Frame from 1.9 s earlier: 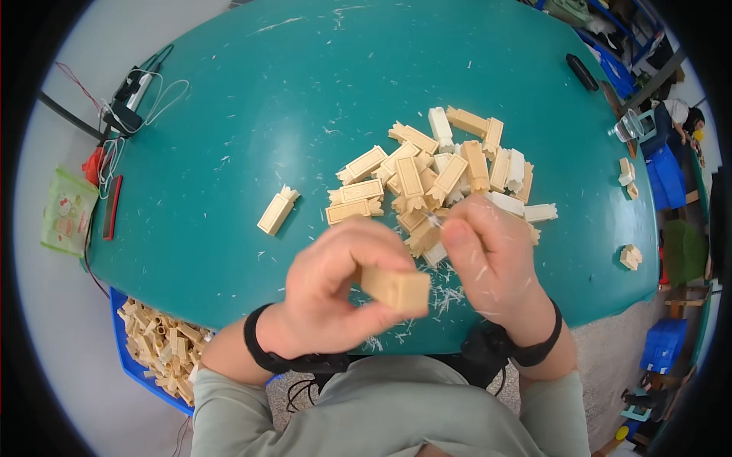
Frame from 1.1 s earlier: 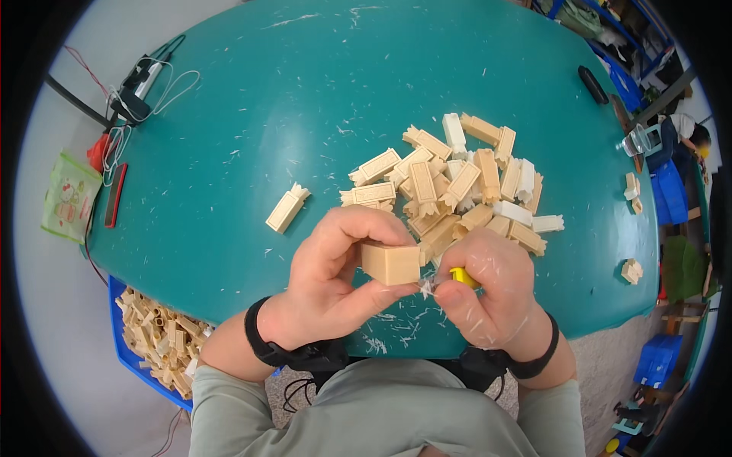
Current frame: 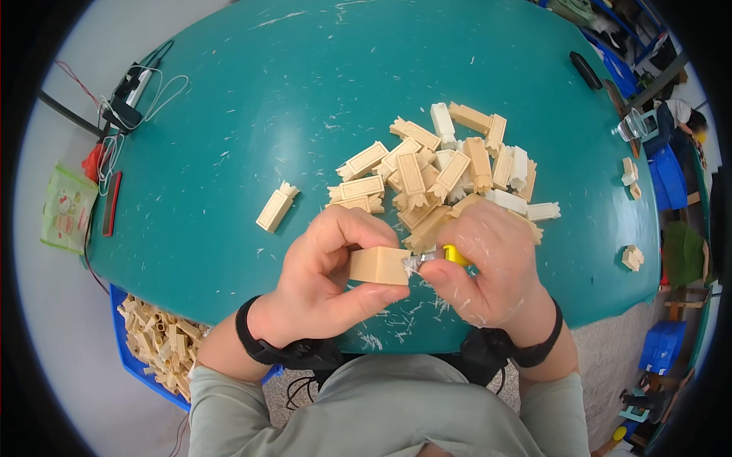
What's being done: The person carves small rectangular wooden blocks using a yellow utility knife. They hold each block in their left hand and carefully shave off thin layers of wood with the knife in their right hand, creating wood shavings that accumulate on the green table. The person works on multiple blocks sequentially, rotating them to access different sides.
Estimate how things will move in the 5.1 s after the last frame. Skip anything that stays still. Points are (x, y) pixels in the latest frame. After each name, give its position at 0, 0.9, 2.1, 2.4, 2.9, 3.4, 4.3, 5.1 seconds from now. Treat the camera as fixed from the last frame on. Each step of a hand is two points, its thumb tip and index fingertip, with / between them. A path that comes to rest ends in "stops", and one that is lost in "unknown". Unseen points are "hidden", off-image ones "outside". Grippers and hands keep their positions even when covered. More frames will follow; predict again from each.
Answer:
yellow utility knife: (453, 255) (452, 251) (460, 208) (459, 214) (457, 225) (454, 237) (508, 249) (462, 259)
beige carved block: (380, 266) (376, 255) (335, 208) (293, 183) (277, 195) stops
beige carved block: (357, 205) (357, 205) (357, 205) (357, 205) (364, 206) (376, 240) (455, 209) (433, 185)
left hand: (399, 299)/(383, 248) (391, 276)/(379, 237) (349, 174)/(341, 170) (306, 184)/(295, 171) (359, 224)/(364, 195) (392, 257)/(395, 189) (412, 240)/(409, 197) (400, 251)/(390, 237)
right hand: (413, 272)/(446, 248) (421, 259)/(443, 256) (455, 208)/(464, 230) (462, 205)/(466, 220) (459, 206)/(465, 224) (431, 246)/(444, 241) (434, 248)/(467, 212) (423, 273)/(449, 252)

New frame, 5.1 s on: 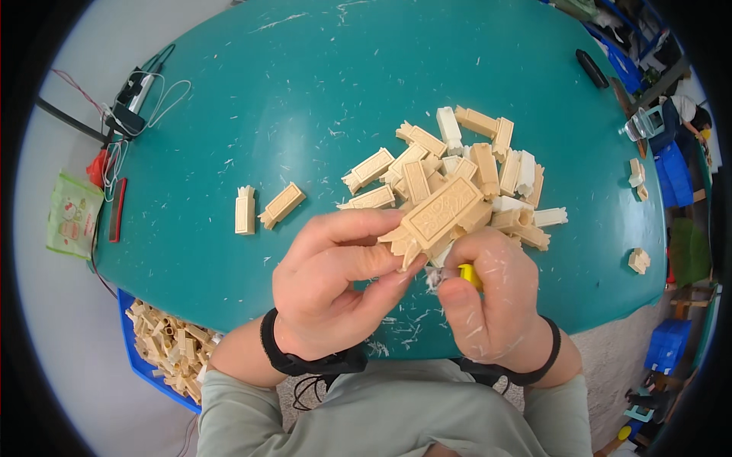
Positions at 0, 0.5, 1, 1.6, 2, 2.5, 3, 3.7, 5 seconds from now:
yellow utility knife: (467, 273) (456, 274) (459, 270) (517, 247) (495, 268) (472, 264) (466, 266) (466, 267) (475, 265)
beige carved block: (436, 216) (434, 214) (432, 214) (453, 253) (428, 252) (395, 256) (397, 249) (405, 259) (413, 279)
left hand: (405, 265)/(394, 254) (398, 262)/(389, 259) (399, 265)/(390, 257) (421, 293)/(404, 278) (423, 272)/(422, 225) (416, 273)/(393, 226) (409, 270)/(378, 231) (411, 281)/(391, 239) (421, 311)/(412, 266)
right hand: (427, 288)/(454, 265) (417, 285)/(449, 274) (418, 275)/(456, 262) (468, 238)/(476, 204) (438, 272)/(447, 222) (441, 277)/(456, 262) (426, 278)/(459, 265) (426, 280)/(460, 261) (441, 266)/(468, 254)

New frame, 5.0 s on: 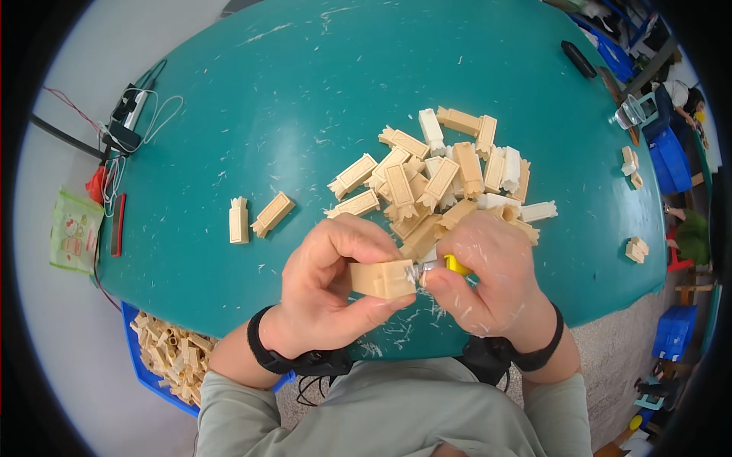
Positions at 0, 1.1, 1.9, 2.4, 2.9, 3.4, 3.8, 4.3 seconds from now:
yellow utility knife: (455, 264) (453, 275) (468, 243) (454, 256) (452, 227) (485, 260) (479, 269) (508, 205)
beige carved block: (382, 279) (383, 266) (389, 264) (393, 255) (381, 264) (409, 260) (405, 275) (287, 223)
left hand: (402, 311)/(388, 267) (399, 289)/(384, 243) (409, 300)/(401, 236) (394, 261)/(385, 251) (392, 274)/(371, 232) (386, 261)/(387, 199) (402, 285)/(418, 213) (291, 236)/(293, 213)
right hand: (419, 266)/(448, 253) (413, 300)/(441, 270) (444, 254)/(452, 255) (421, 266)/(440, 261) (440, 234)/(459, 236) (433, 262)/(440, 247) (429, 274)/(434, 260) (459, 196)/(465, 201)

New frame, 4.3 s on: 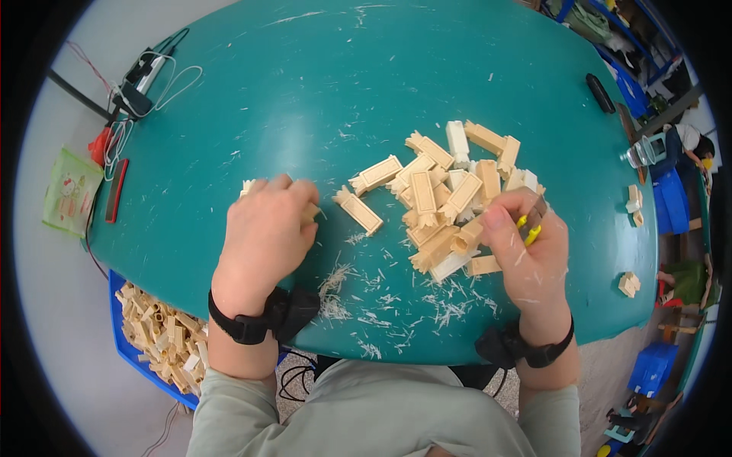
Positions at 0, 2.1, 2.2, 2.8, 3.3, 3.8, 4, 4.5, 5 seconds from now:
yellow utility knife: (530, 227) (468, 267) (469, 267) (485, 258) (472, 279) (482, 269) (477, 277) (495, 237) (483, 267)
beige carved block: (358, 211) (405, 256) (405, 256) (419, 281) (406, 268) (418, 289) (412, 280) (434, 337) (402, 256)
left hand: (303, 226)/(309, 203) (420, 272)/(400, 235) (420, 273)/(400, 236) (430, 310)/(425, 269) (422, 296)/(408, 245) (429, 312)/(422, 267) (424, 302)/(418, 261) (432, 342)/(440, 305) (422, 288)/(416, 229)
right hand: (485, 212)/(489, 218) (433, 274)/(461, 271) (433, 274)/(461, 272) (451, 267)/(471, 263) (433, 293)/(465, 280) (447, 279)/(472, 269) (443, 288)/(472, 278) (461, 243)/(482, 246) (449, 279)/(470, 268)

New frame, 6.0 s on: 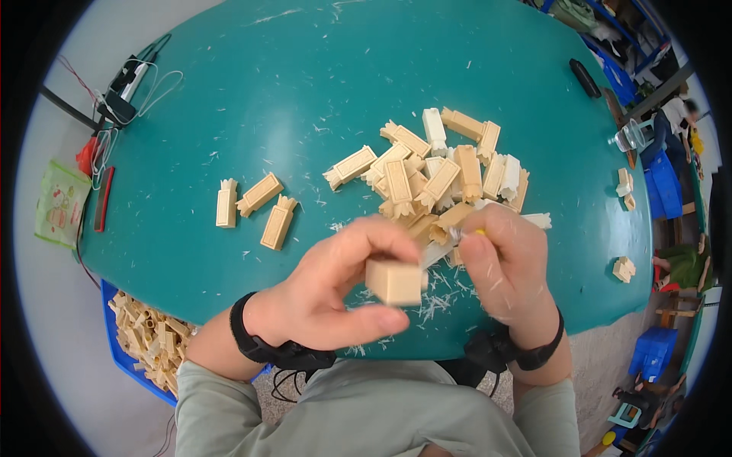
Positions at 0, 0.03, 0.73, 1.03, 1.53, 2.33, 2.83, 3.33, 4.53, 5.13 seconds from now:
yellow utility knife: (476, 234) (473, 237) (453, 256) (466, 231) (471, 257) (463, 256) (444, 267) (445, 263) (460, 230) (458, 246)
beige carved block: (395, 281) (393, 268) (392, 257) (399, 295) (408, 251) (403, 227) (419, 208) (406, 208) hidden (296, 216)
beige carved block: (351, 166) (351, 166) (351, 166) (351, 166) (351, 166) (351, 166) (351, 166) (351, 166) (352, 161) (405, 244)
left hand: (404, 314)/(410, 253) (403, 303)/(412, 240) (393, 258)/(389, 242) (402, 289)/(398, 277) (392, 261)/(396, 198) (394, 258)/(382, 231) (395, 258)/(384, 249) (380, 257)/(374, 255) (343, 175)/(346, 144) (406, 275)/(412, 222)
right hand: (443, 246)/(464, 244) (445, 248)/(463, 247) (419, 262)/(444, 263) (435, 235)/(457, 242) (423, 264)/(436, 247) (436, 267)/(448, 260) (410, 283)/(436, 269) (408, 274)/(441, 263) (452, 239)/(456, 239) (431, 258)/(442, 252)

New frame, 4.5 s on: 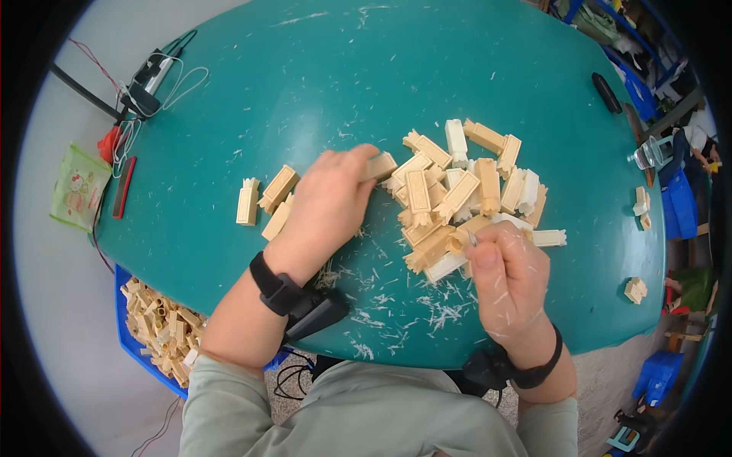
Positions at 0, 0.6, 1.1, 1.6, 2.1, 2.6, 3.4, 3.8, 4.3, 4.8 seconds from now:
yellow utility knife: (476, 242) (473, 259) (469, 263) (464, 270) (469, 270) (490, 233) (468, 276) (467, 274) (488, 255) (470, 268)
beige carved block: (375, 168) (425, 253) (398, 241) (405, 249) (409, 262) (445, 343) (413, 252) (415, 260) (415, 271) (405, 253)
left hand: (366, 181)/(370, 151) (420, 284)/(430, 232) (412, 267)/(395, 219) (416, 274)/(397, 233) (416, 282)/(405, 243) (439, 341)/(449, 312) (420, 283)/(409, 228) (417, 291)/(408, 241) (415, 304)/(410, 252) (417, 276)/(399, 238)
right hand: (468, 251)/(472, 251) (446, 269)/(457, 263) (436, 276)/(453, 265) (428, 279)/(455, 274) (432, 277)/(462, 272) (460, 240)/(480, 249) (435, 290)/(459, 280) (432, 285)/(461, 274) (465, 263)/(475, 262) (444, 282)/(461, 275)

